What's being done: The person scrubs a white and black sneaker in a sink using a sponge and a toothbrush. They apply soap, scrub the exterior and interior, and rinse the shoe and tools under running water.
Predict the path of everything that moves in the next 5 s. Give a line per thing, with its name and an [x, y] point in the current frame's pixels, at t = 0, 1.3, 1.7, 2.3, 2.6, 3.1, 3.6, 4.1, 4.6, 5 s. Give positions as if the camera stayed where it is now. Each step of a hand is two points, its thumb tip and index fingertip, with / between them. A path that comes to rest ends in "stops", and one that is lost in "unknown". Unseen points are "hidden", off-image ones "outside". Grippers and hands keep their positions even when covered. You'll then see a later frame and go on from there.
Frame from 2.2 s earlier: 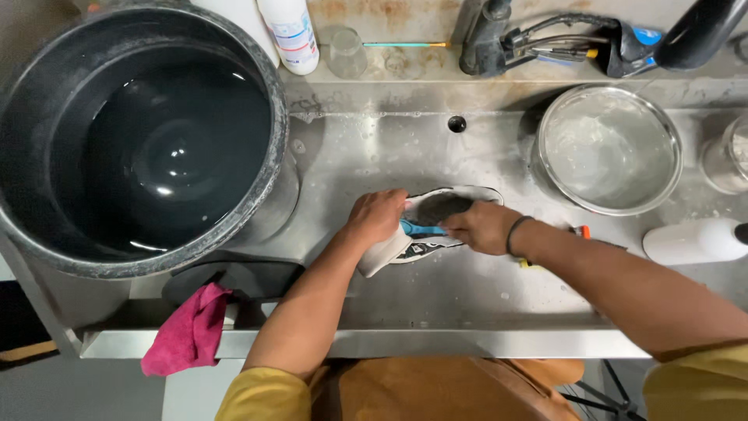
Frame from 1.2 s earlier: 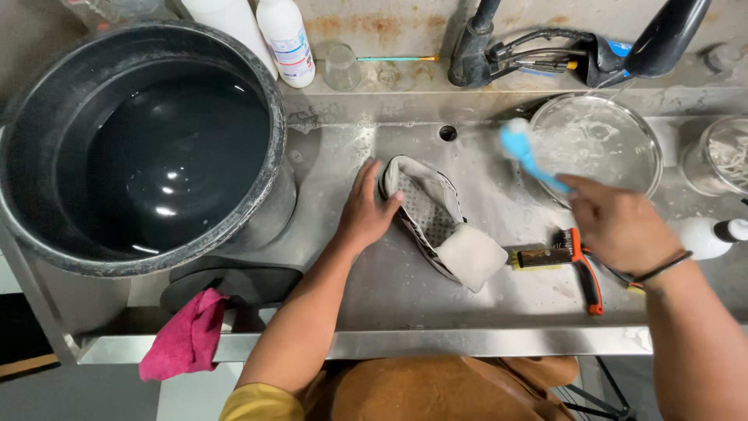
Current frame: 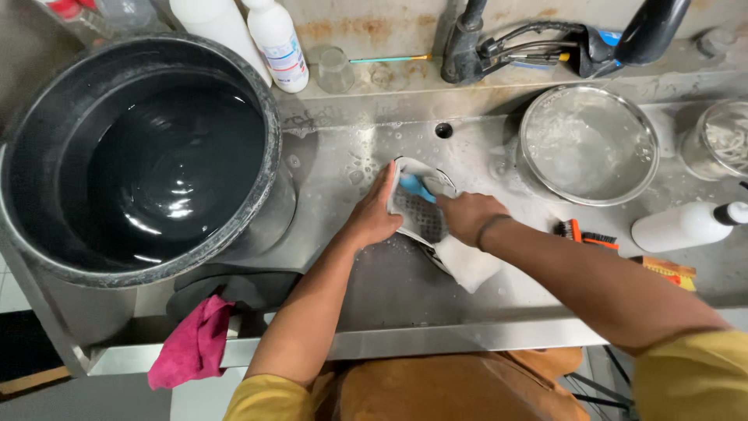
white and black sneaker: [435, 222] [444, 227] [443, 230] [445, 224] [415, 228] [391, 228] [389, 227] [388, 231] [398, 238] [414, 224]
blue scrub brush: [421, 191] [440, 206] [428, 196] [581, 156] [532, 184] [428, 207] [393, 247] [403, 226] [399, 254] [416, 251]
left hand: [399, 223]/[393, 167] [407, 226]/[402, 172] [407, 229]/[403, 171] [423, 230]/[416, 261] [401, 212]/[383, 226] [400, 207]/[390, 181] [397, 207]/[395, 187] [391, 204]/[391, 186] [393, 209]/[393, 190] [419, 223]/[416, 194]
right hand: [452, 220]/[446, 219] [472, 231]/[464, 231] [462, 226]/[456, 227] [599, 186]/[587, 181] [574, 221]/[557, 204] [460, 211]/[458, 211] [403, 247]/[411, 248] [424, 223]/[434, 228] [404, 259]/[418, 261] [426, 252]/[438, 252]

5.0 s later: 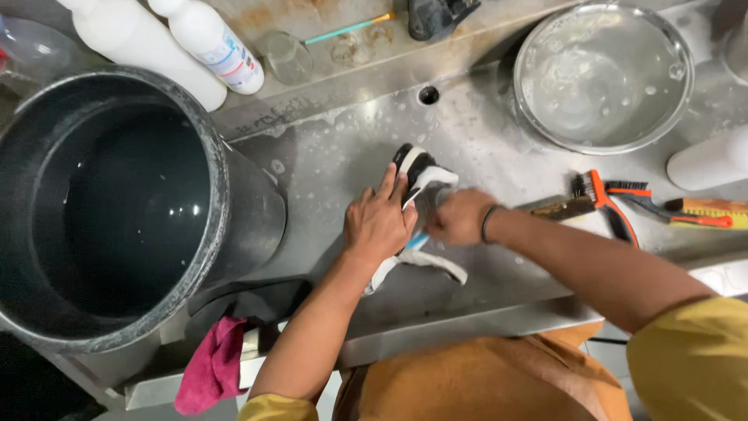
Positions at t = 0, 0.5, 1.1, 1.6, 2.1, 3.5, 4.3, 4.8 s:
white and black sneaker: [407, 216] [405, 216] [396, 213] [398, 218] [397, 226] [390, 229] [373, 224] [381, 226]
blue scrub brush: [418, 240] hidden hidden [427, 197] [423, 222] [406, 210] [390, 233] [389, 217]
left hand: [412, 214]/[404, 182] [403, 205]/[392, 180] [395, 200]/[383, 177] [390, 208]/[398, 217] [409, 265]/[405, 194] [399, 265]/[402, 195] [380, 257]/[382, 190] [386, 255]/[385, 185]
right hand: [428, 240]/[443, 235] [421, 229]/[429, 236] [414, 226]/[433, 225] [453, 185]/[466, 187] [452, 214]/[461, 213] [425, 198]/[440, 195] [395, 223]/[414, 221] [410, 200]/[427, 206]

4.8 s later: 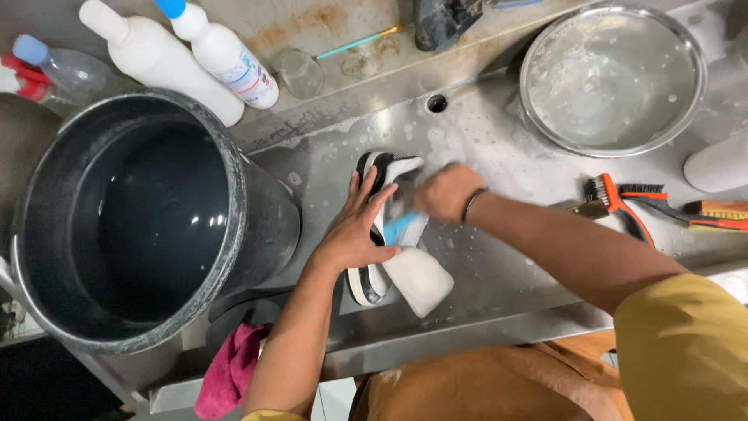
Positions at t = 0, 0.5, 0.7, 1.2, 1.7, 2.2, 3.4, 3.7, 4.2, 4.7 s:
white and black sneaker: [392, 232] [405, 230] [415, 229] [408, 228] [410, 229] [406, 228] [422, 226] stops
blue scrub brush: [401, 223] [424, 182] [455, 189] [583, 102] [413, 210] [418, 182] [435, 228] [431, 233] [429, 188] [427, 224]
left hand: [397, 260]/[395, 192] [410, 259]/[404, 191] [424, 258]/[421, 191] [403, 249]/[406, 198] [408, 253]/[410, 193] [399, 250]/[402, 191] [419, 248]/[429, 188] [418, 248]/[428, 188] stops
right hand: [422, 207]/[438, 212] [452, 171]/[466, 180] [493, 179]/[501, 187] [617, 135]/[621, 112] [435, 246]/[431, 233] [441, 206]/[438, 206] [459, 242]/[454, 246] [457, 248]/[451, 251] [440, 212]/[439, 214] [451, 238]/[446, 236]

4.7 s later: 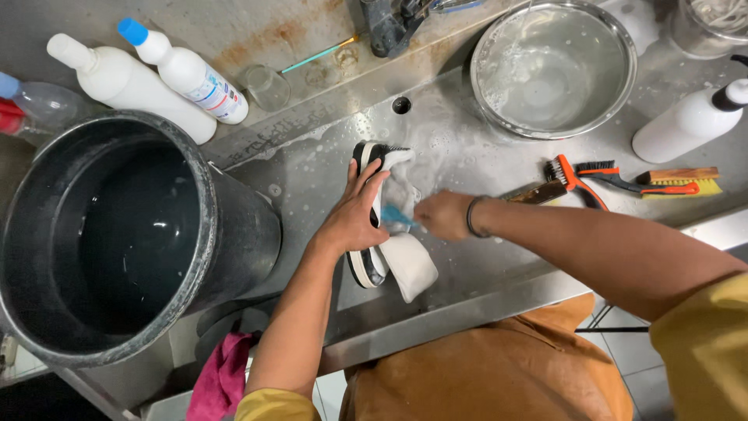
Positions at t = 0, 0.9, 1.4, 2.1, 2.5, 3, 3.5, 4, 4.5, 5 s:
blue scrub brush: [399, 218] [399, 227] [406, 175] [395, 191] [393, 225] [400, 176] [397, 231] [407, 174] [399, 230] [411, 184]
right hand: [422, 228]/[418, 228] [422, 250]/[416, 250] [417, 192]/[411, 192] [404, 212]/[400, 210] [409, 247]/[406, 247] [412, 187]/[411, 190] [419, 246]/[415, 246] [417, 186]/[415, 188] [420, 243]/[415, 244] [423, 194]/[415, 189]

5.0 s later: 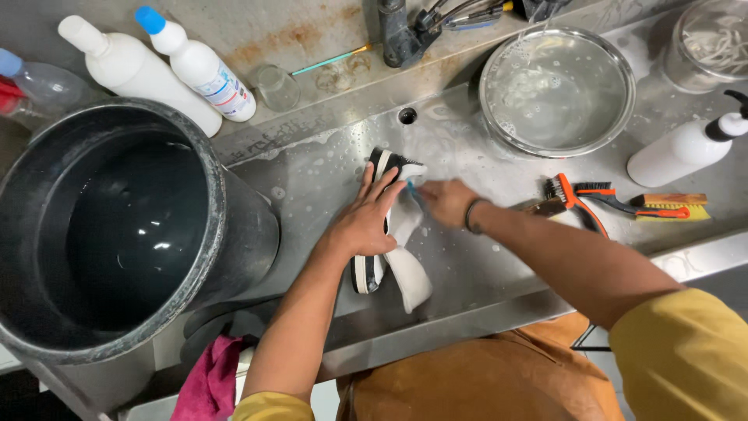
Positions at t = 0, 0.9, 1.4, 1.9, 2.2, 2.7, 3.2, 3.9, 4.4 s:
white and black sneaker: [390, 225] [392, 225] [393, 223] [390, 224] [389, 220] [384, 223] [387, 225] [382, 220] [378, 215]
blue scrub brush: [415, 193] [424, 186] [417, 221] [422, 185] [428, 187] [435, 225] [427, 191] [404, 189] [392, 217]
left hand: [389, 248]/[404, 192] [389, 247]/[408, 195] [390, 245]/[407, 190] [386, 245]/[406, 192] [385, 244]/[409, 191] [379, 246]/[404, 195] [382, 246]/[410, 198] [374, 236]/[378, 231] [371, 227]/[388, 198]
right hand: [426, 203]/[418, 198] [445, 202]/[439, 202] [443, 240]/[438, 243] [443, 201]/[440, 203] [450, 199]/[447, 200] [464, 244]/[456, 242] [445, 208]/[441, 206] [421, 219]/[419, 211] [421, 242]/[419, 247]

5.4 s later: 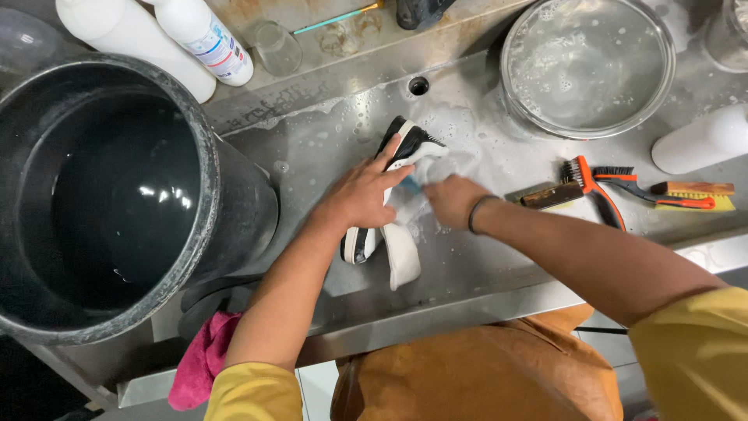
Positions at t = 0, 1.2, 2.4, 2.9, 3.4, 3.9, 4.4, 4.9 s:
white and black sneaker: [392, 196] [404, 200] [387, 203] [349, 163] [396, 147] [393, 148] [391, 161] [404, 170]
blue scrub brush: [413, 185] [428, 214] [577, 72] [442, 207] [440, 201] [440, 205] [453, 208] [461, 214]
left hand: [389, 217]/[414, 176] [390, 220]/[418, 187] [354, 258]/[323, 230] [347, 158]/[330, 116] [412, 116]/[420, 101] [415, 113]/[421, 97] [415, 130]/[423, 114] [431, 140]/[441, 121]
right hand: [437, 207]/[438, 213] [460, 231]/[449, 229] [617, 108]/[590, 103] [477, 232]/[458, 217] [404, 192]/[399, 195] [406, 199]/[403, 198] [413, 198]/[413, 201] [428, 191]/[430, 184]

